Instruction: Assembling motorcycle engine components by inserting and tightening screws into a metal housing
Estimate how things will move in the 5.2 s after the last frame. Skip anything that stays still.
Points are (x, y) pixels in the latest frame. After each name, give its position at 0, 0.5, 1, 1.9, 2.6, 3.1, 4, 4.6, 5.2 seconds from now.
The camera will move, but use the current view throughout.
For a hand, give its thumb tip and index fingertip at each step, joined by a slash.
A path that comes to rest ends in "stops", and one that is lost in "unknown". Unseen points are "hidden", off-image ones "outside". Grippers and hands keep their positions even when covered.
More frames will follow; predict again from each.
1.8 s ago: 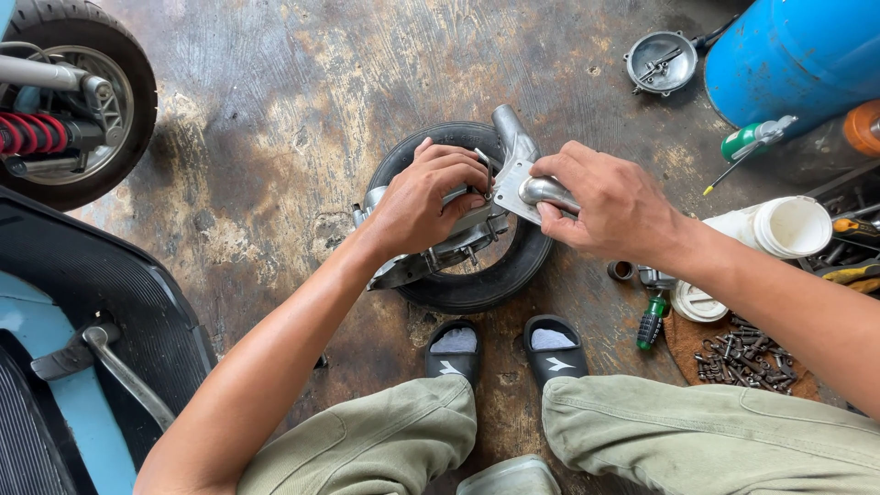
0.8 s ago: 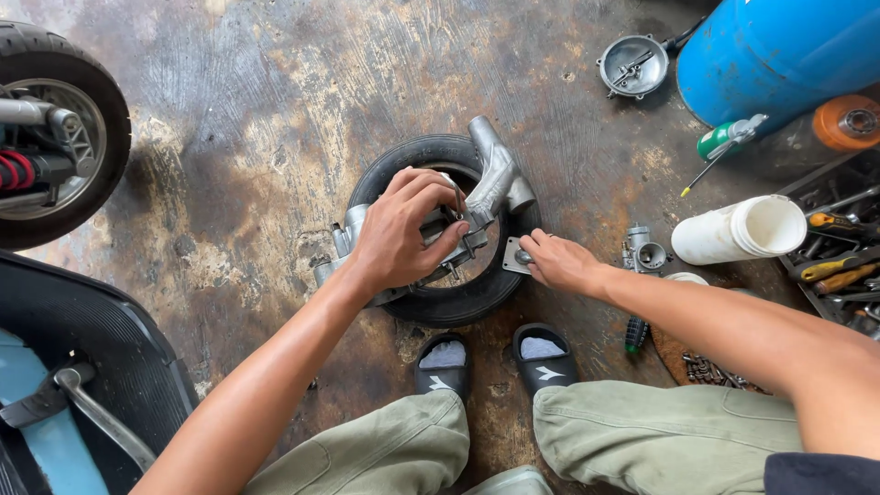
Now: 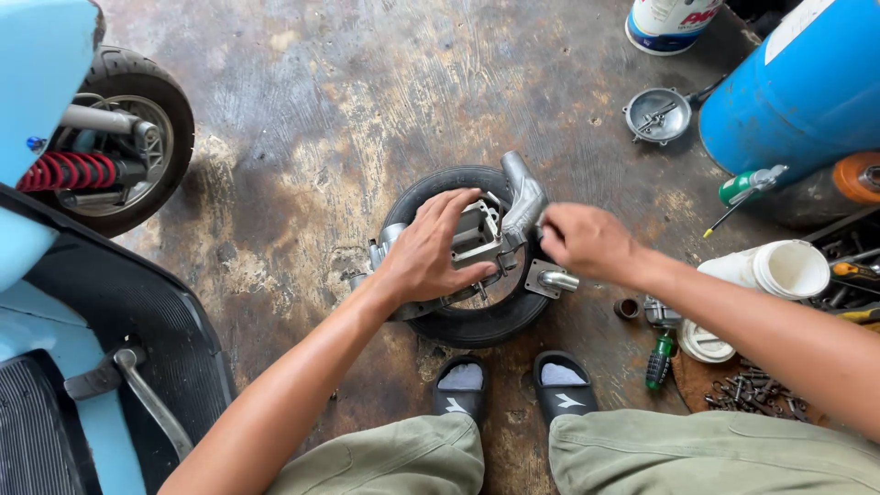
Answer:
thin L-shaped hex key: hidden (499, 195) (500, 206) (504, 217) (499, 205) (507, 198) (502, 214) (505, 205) (501, 203)
left hand: (492, 266)/(478, 188) (479, 267)/(463, 200) (475, 270)/(464, 203) (475, 268)/(463, 205) (472, 265)/(460, 205) (473, 269)/(459, 204) (493, 238)/(493, 231) stops
right hand: (545, 232)/(552, 226) (497, 210)/(494, 198) (499, 213)/(493, 213) (517, 209)/(503, 200) (486, 213)/(490, 203) (510, 220)/(507, 249) (504, 190)/(503, 191) (487, 211)/(503, 205) (488, 200)/(503, 208)

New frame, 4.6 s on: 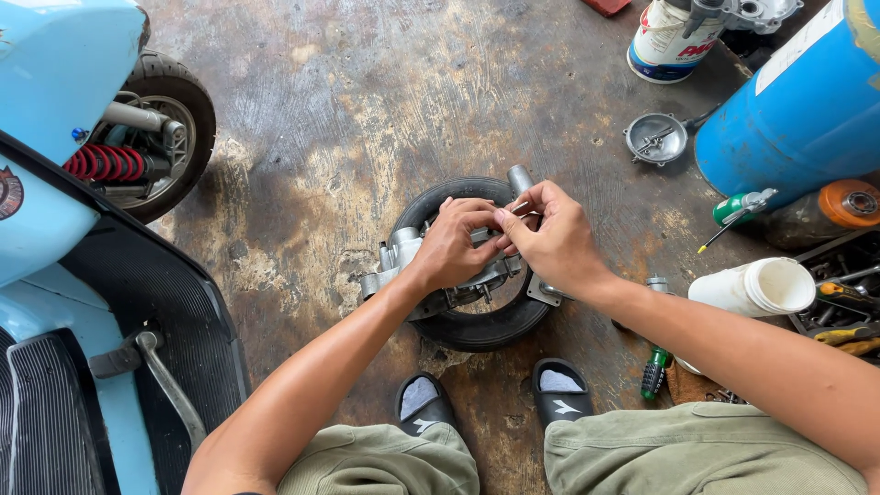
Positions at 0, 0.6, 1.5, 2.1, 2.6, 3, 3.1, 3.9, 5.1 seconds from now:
thin L-shaped hex key: (520, 206) (516, 204) (507, 216) (520, 202) (504, 211) (499, 233) (499, 233) (510, 209) (560, 194)
left hand: (505, 240)/(503, 237) (508, 238)/(503, 235) (501, 240)/(504, 236) (507, 237)/(506, 234) (505, 249)/(503, 232) (495, 267)/(498, 216) (495, 266)/(499, 213) (503, 254)/(501, 215) (443, 280)/(449, 261)
right hand: (502, 211)/(517, 207) (504, 200)/(518, 209) (512, 222)/(499, 213) (504, 207)/(514, 200) (499, 217)/(491, 207) (526, 212)/(507, 225) (532, 212)/(511, 226) (519, 188)/(510, 195) (552, 209)/(546, 198)

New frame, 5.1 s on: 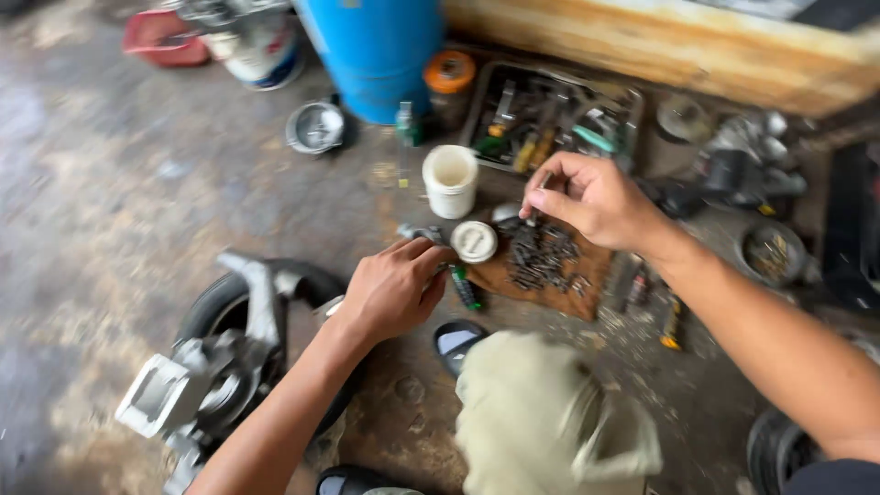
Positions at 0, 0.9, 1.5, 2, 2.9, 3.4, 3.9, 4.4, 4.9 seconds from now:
thin L-shaped hex key: (539, 190) (500, 235) (479, 235) (444, 235) (445, 212) (457, 178) (448, 178) (441, 177) (434, 176)
small metal screw: hidden hidden hidden (447, 252) (449, 222) (447, 212) hidden hidden hidden
left hand: (442, 273)/(447, 256) (483, 254)/(489, 245) (471, 258)/(479, 245) (445, 266)/(443, 243) (442, 225)/(443, 211) (444, 217)/(452, 205) (440, 217)/(448, 205) (451, 207)/(447, 201) (447, 208)/(449, 204)
right hand: (532, 203)/(528, 194) (511, 246)/(510, 235) (527, 221)/(502, 227) (445, 203)/(421, 195) (444, 194)/(426, 184) (446, 183)/(439, 169) (443, 180)/(439, 169) (444, 185)/(453, 186) (439, 186)/(432, 177)

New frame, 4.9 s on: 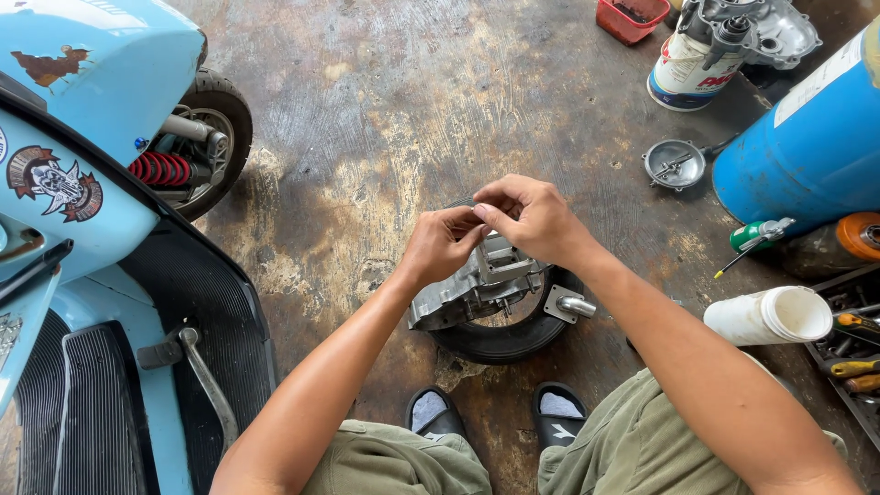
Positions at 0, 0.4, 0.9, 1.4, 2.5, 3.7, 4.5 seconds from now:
thin L-shaped hex key: (479, 199) (473, 197) (481, 208) (489, 218) (474, 205) hidden (481, 210)
right hand: (484, 210)/(477, 199) (483, 206)/(469, 196) (478, 205)/(508, 215) (496, 220)/(480, 217) (480, 213)/(466, 199) (476, 215)/(481, 218) (482, 210)/(470, 189)

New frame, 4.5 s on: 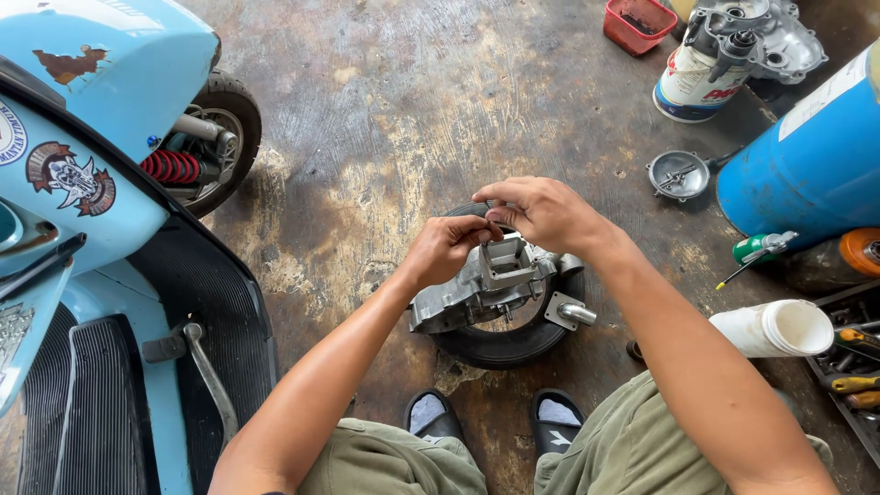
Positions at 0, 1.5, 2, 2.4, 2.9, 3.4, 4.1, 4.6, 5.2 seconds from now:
thin L-shaped hex key: (490, 213) (496, 220) (490, 227) hidden hidden hidden (484, 224) (493, 223) (487, 233)
left hand: (488, 237)/(495, 238) (484, 240)/(495, 231) (481, 247)/(488, 231) (485, 255)/(487, 232) (501, 287)/(486, 237) (502, 287)/(489, 238) (499, 284)/(486, 238) stops
right hand: (490, 214)/(479, 193) (502, 214)/(487, 221) (498, 222)/(498, 222) (497, 219)/(496, 224) (495, 222)/(491, 227) (490, 229)/(485, 229) (495, 224)/(500, 222) (498, 228)/(516, 217) (509, 267)/(509, 264)

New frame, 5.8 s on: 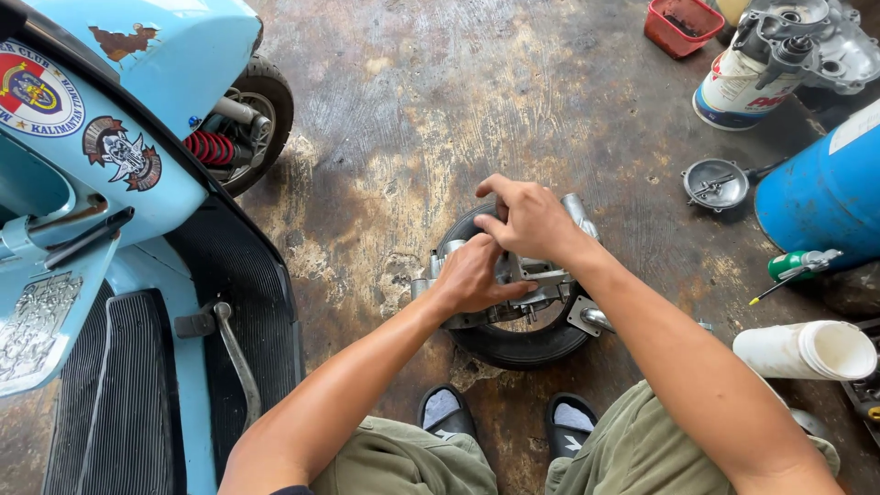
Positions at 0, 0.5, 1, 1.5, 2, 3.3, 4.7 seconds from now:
right hand: (484, 223)/(480, 198) (504, 205)/(500, 199) (516, 222)/(519, 197) (528, 227)/(567, 224) (521, 234)/(529, 234) (510, 208)/(506, 197) (552, 247)/(542, 242)

